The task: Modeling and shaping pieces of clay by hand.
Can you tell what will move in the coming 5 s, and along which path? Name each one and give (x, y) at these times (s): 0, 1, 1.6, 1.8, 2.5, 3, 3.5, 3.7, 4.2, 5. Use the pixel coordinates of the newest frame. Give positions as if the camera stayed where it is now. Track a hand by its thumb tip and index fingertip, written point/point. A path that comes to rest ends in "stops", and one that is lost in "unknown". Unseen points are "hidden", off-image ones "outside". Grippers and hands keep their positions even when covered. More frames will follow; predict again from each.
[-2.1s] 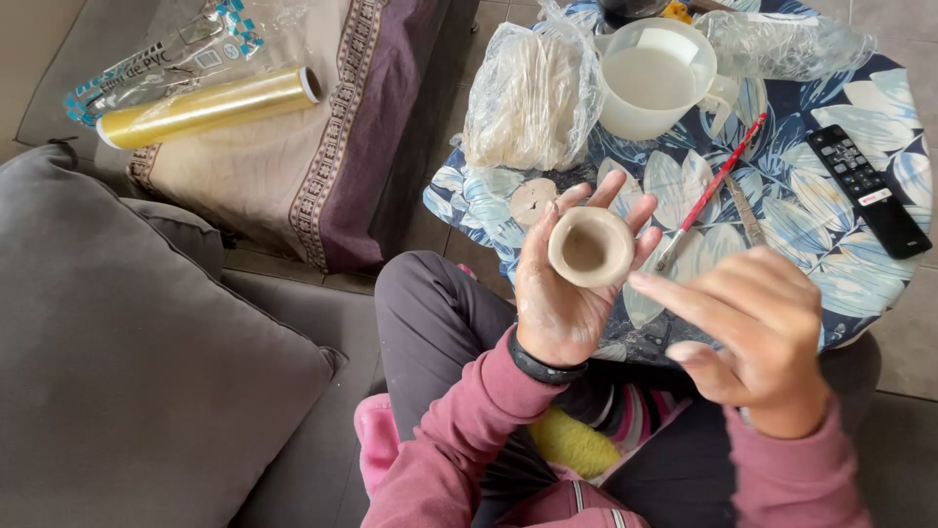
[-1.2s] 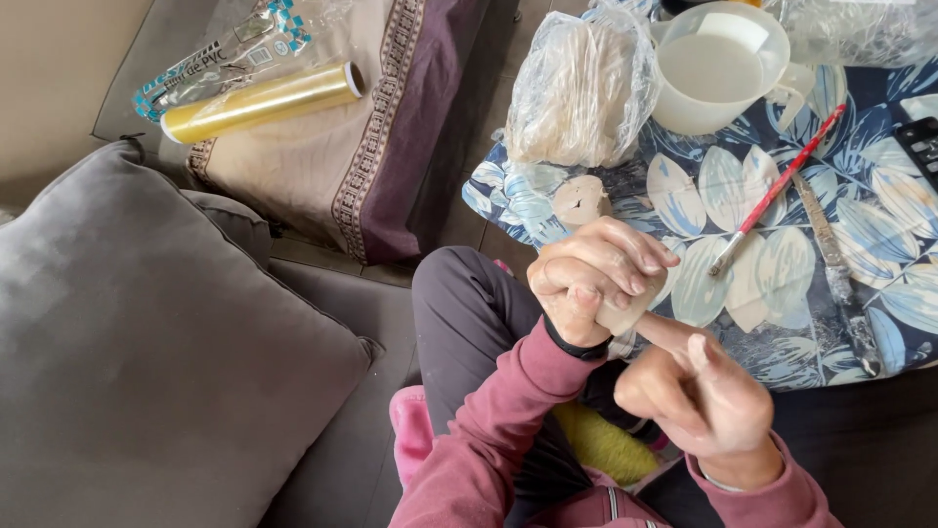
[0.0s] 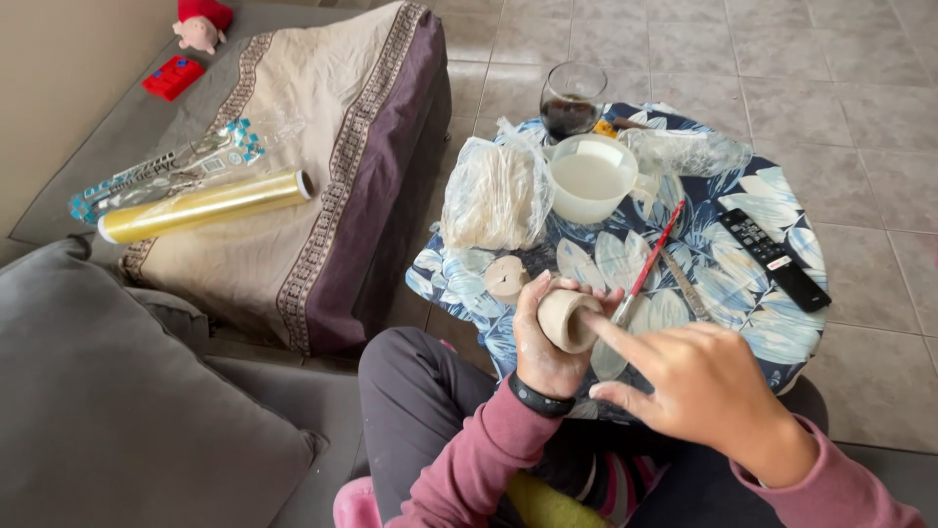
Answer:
small clay pot: (569, 320) (590, 322) (625, 326) (630, 338) (629, 360) (618, 346) (628, 350) (618, 351) (620, 343) (622, 353)
left hand: (542, 275)/(566, 289) (572, 321)/(598, 296) (643, 386)/(659, 308) (628, 403)/(664, 313) (651, 387)/(640, 324) (646, 349)/(617, 304) (652, 355)/(636, 307) (649, 352)/(625, 312) (646, 344)/(620, 299) (653, 357)/(627, 305)
right hand: (594, 386)/(596, 307) (626, 343)/(616, 350) (663, 358)/(652, 346) (665, 377)/(640, 360) (667, 458)/(630, 339) (640, 499)/(617, 358) (666, 418)/(637, 333) (700, 384)/(642, 334) (627, 465)/(625, 357) (663, 413)/(632, 337)

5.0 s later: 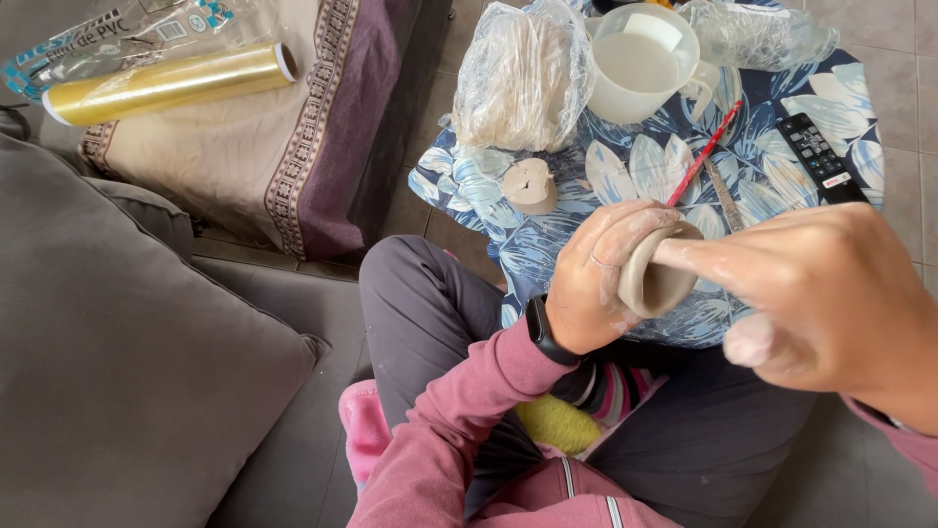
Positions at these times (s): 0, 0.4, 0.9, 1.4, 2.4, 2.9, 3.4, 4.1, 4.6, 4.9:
small clay pot: (658, 270) (647, 258) (641, 287) (666, 279) (635, 286) (632, 287) (652, 291) (640, 247) (662, 263) (670, 269)
left hand: (686, 275)/(672, 213) (670, 271)/(651, 204) (677, 301)/(654, 225) (682, 280)/(687, 216) (667, 270)/(633, 252) (639, 270)/(614, 273) (677, 257)/(645, 282) (670, 277)/(671, 198) (680, 259)/(680, 210) (688, 238)/(687, 233)
right hand: (716, 346)/(674, 252) (612, 420)/(641, 281) (706, 406)/(670, 267) (593, 462)/(636, 278) (648, 399)/(612, 294) (709, 393)/(584, 318) (842, 308)/(629, 309) (685, 350)/(666, 235) (711, 372)/(629, 304) (746, 328)/(628, 300)

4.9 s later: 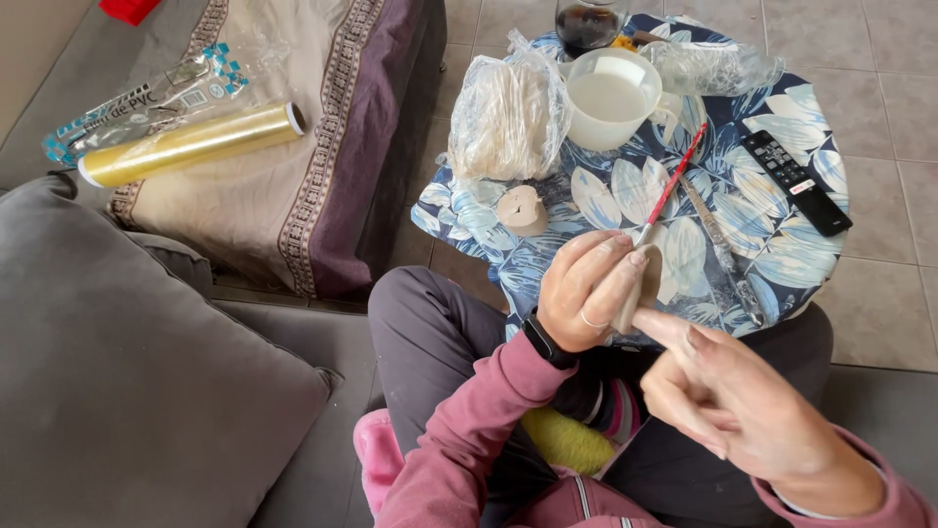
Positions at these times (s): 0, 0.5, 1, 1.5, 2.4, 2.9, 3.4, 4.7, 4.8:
small clay pot: (633, 287) (628, 226) (641, 234) (612, 261) (613, 269) (599, 269) (568, 288) (567, 273) (566, 270)
left hand: (648, 260)/(640, 255) (661, 276)/(604, 170) (634, 247)/(633, 188) (610, 263)/(604, 222) (590, 266)/(592, 246) (584, 297)/(585, 249) (557, 331)/(565, 275) (559, 278)/(542, 259) (552, 270)/(537, 258)
right hand: (693, 330)/(599, 317) (605, 300)/(664, 170) (591, 261)/(653, 178) (586, 289)/(606, 203) (632, 260)/(621, 218) (600, 292)/(599, 258) (586, 325)/(573, 282) (571, 275)/(596, 280) (576, 274)/(598, 278)

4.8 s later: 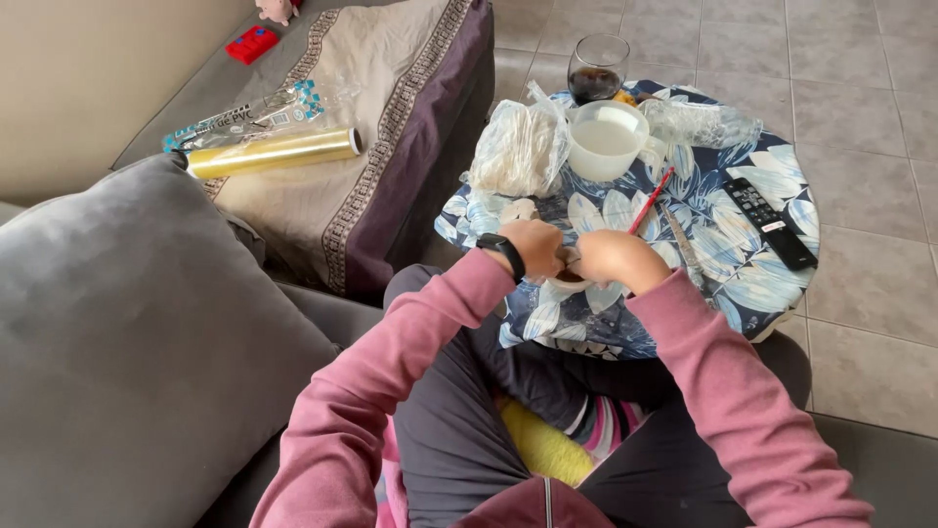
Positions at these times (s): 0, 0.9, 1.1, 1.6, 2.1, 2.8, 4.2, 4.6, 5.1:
small clay pot: (570, 271) (562, 271) (570, 262) (552, 267) (546, 265) (551, 265) (556, 265) stops
left hand: (558, 272)/(547, 261) (546, 256)/(538, 261) (558, 245)/(553, 246) (561, 291)/(538, 214) (573, 283)/(510, 219) (569, 286)/(512, 215) (581, 288)/(517, 211) (586, 289)/(523, 213) (586, 294)/(532, 218)
right hand: (577, 273)/(599, 280) (578, 266)/(589, 269) (579, 269)/(592, 264) (564, 256)/(574, 248) (536, 278)/(540, 246) (540, 312)/(536, 279) (574, 272)/(563, 249) (675, 242)/(649, 237) (791, 192)/(763, 195)

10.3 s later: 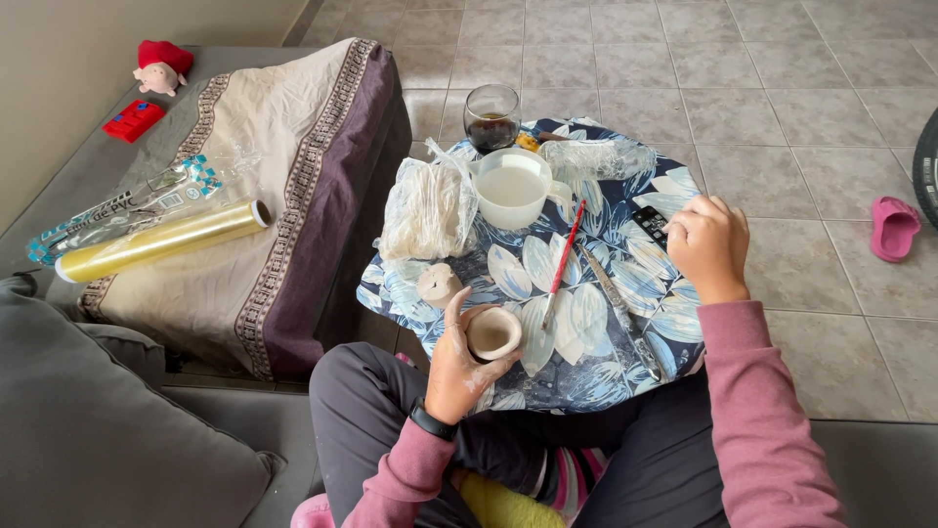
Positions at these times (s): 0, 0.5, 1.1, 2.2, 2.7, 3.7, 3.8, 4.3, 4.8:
left hand: (522, 355)/(468, 287) (523, 355)/(469, 288) (524, 355)/(469, 288) (537, 399)/(511, 321) (535, 403)/(515, 326) (549, 331)/(547, 286) (549, 332)/(547, 284) (548, 333)/(543, 281) (545, 316)/(533, 256)
right hand: (683, 222)/(667, 231) (686, 221)/(665, 225) (684, 223)/(662, 227) (534, 349)/(519, 310) (533, 366)/(520, 326) (598, 303)/(567, 297) (596, 304)/(566, 299) (596, 310)/(574, 299) (601, 314)/(578, 303)

